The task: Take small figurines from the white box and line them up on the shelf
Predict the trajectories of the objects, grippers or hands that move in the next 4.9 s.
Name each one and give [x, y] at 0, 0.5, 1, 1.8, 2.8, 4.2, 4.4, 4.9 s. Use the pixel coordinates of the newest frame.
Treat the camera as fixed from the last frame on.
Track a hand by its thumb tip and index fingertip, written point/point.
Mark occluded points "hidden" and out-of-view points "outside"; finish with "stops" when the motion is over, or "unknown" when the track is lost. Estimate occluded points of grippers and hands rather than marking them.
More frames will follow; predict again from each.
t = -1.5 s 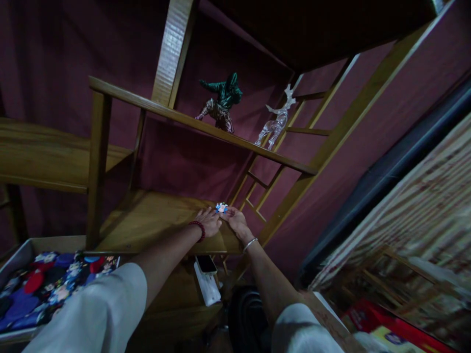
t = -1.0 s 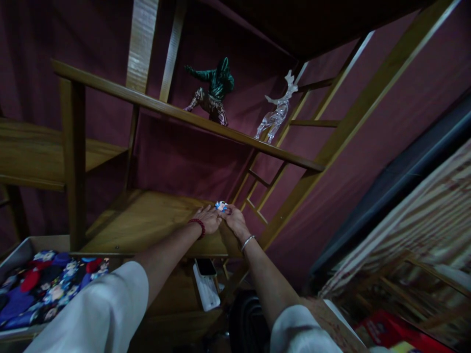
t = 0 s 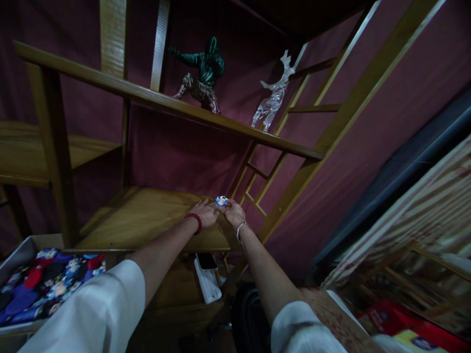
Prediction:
left hand: [219, 213]/[218, 205] [218, 215]/[218, 206] [217, 215]/[218, 205] [217, 213]/[217, 202] [215, 213]/[216, 203] [216, 216]/[216, 211] [214, 218]/[216, 217] [214, 226]/[215, 229]
right hand: [220, 208]/[222, 202] [220, 207]/[222, 202] [220, 208]/[222, 204] [220, 208]/[222, 203] [219, 208]/[222, 203] [222, 210]/[224, 204] [223, 212]/[226, 205] [220, 222]/[215, 219]

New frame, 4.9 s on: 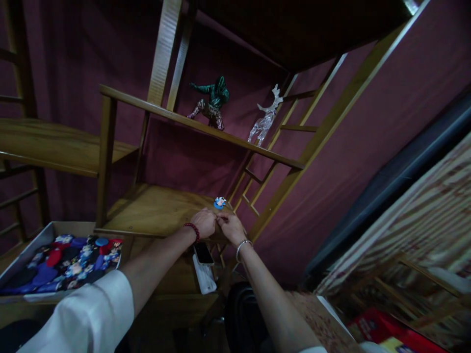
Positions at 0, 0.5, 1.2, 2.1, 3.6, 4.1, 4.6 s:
left hand: [214, 221]/[215, 225] [207, 230]/[208, 233] [180, 244]/[183, 244] [98, 269]/[106, 269] [28, 297]/[49, 288] [35, 284]/[44, 285] [38, 274]/[49, 269]
right hand: [219, 219]/[215, 216] [213, 228]/[209, 224] [187, 243]/[182, 235] [109, 271]/[106, 257] [51, 283]/[46, 284] [51, 278]/[49, 278] [54, 278]/[54, 283]

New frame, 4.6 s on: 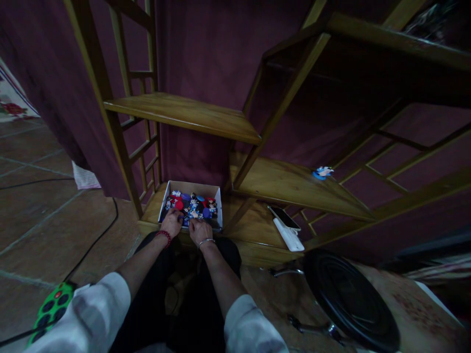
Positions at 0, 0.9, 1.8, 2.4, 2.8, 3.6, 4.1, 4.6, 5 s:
right hand: [192, 223]/[191, 225] [191, 222]/[190, 223] [193, 222]/[197, 212] [195, 221]/[195, 213] [196, 220]/[195, 214] [189, 222]/[186, 224] [185, 222]/[186, 222] [185, 222]/[185, 222] [197, 218]/[199, 213]

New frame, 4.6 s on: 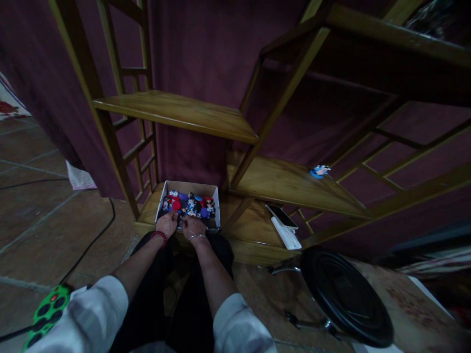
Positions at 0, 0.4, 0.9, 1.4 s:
right hand: [182, 222]/[183, 222] [194, 218]/[196, 213] [192, 220]/[194, 212] [194, 219]/[199, 207]

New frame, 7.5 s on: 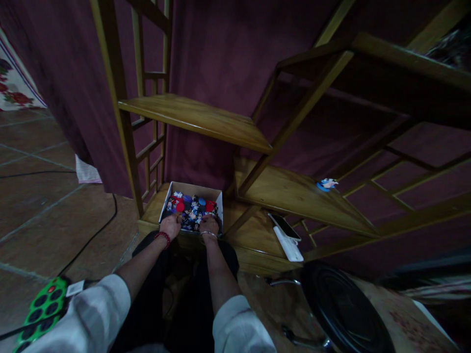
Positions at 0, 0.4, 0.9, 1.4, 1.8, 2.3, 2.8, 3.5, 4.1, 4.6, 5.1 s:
right hand: [204, 222]/[202, 219] [202, 222]/[201, 215] [195, 218]/[197, 215] [195, 217]/[200, 216] [190, 222]/[190, 222] [191, 224]/[192, 222] [194, 221]/[195, 209] unknown

